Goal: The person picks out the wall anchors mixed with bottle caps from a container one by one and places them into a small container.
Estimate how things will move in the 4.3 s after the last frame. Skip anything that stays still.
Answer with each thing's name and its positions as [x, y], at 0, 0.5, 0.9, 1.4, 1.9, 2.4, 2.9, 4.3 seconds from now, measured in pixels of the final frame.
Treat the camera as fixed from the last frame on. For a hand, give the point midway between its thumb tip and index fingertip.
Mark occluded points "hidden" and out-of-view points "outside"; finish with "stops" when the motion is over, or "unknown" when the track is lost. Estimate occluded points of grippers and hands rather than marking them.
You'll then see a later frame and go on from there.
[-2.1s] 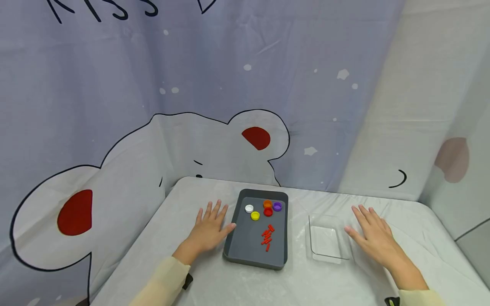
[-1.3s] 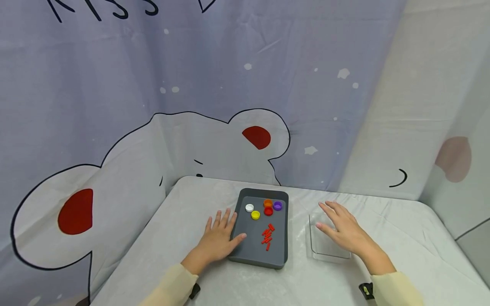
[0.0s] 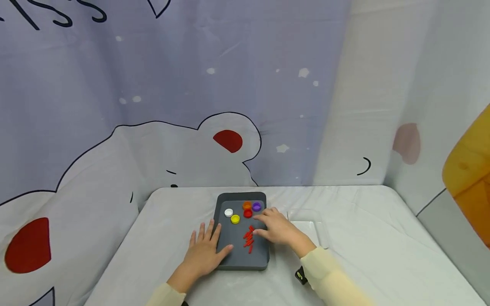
red wall anchor: [252, 229] [252, 229] [252, 229] [252, 229] [252, 228] [252, 228] [252, 227] [272, 221]
right hand: [250, 224] [248, 229] [249, 230] [248, 230] [249, 230] [250, 229] [251, 230] [271, 221]

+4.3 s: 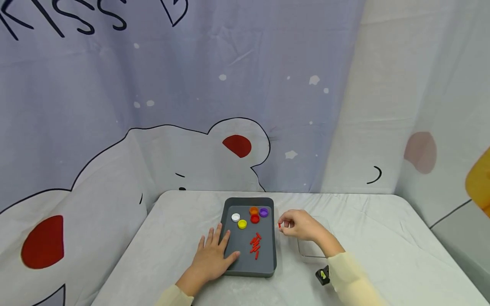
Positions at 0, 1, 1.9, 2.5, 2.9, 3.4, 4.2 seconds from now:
red wall anchor: [279, 226] [307, 226] [300, 244] stops
right hand: [279, 227] [306, 226] [289, 224] [264, 229] [257, 233] stops

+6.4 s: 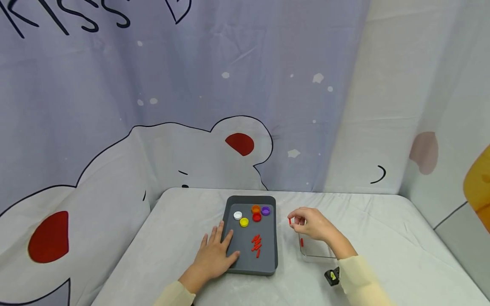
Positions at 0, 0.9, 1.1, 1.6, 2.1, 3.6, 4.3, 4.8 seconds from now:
red wall anchor: [290, 221] [311, 223] [310, 224] hidden hidden [309, 232] stops
right hand: [289, 222] [308, 223] [308, 222] [298, 221] [280, 225] [257, 248] [257, 253] [257, 253]

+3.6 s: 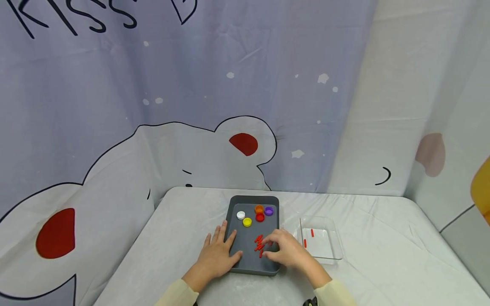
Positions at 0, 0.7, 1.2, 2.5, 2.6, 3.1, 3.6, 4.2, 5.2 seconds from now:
red wall anchor: [261, 254] [261, 254] [262, 253] [268, 237] [271, 236] [288, 231] [307, 229] [315, 226] hidden
right hand: [260, 248] [260, 253] [260, 253] [265, 238] [268, 237] [285, 231] [302, 230] [312, 227] [274, 231]

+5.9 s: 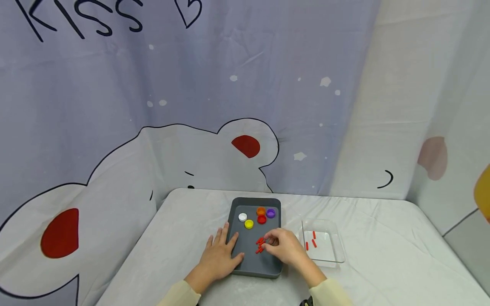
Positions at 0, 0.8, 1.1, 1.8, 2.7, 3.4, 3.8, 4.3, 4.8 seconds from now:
red wall anchor: [264, 248] [264, 247] [263, 248] [264, 246] [265, 244] [280, 228] [297, 228] [314, 229] [322, 230]
right hand: [261, 242] [261, 248] [260, 249] [261, 249] [264, 248] [278, 229] [294, 229] [311, 230] [318, 230]

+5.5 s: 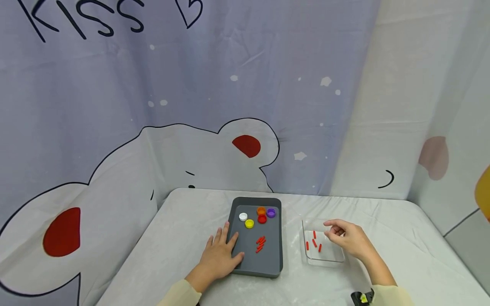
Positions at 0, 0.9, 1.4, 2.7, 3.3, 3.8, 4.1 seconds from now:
right hand: [320, 228] [284, 229] [272, 234] [259, 249] stops

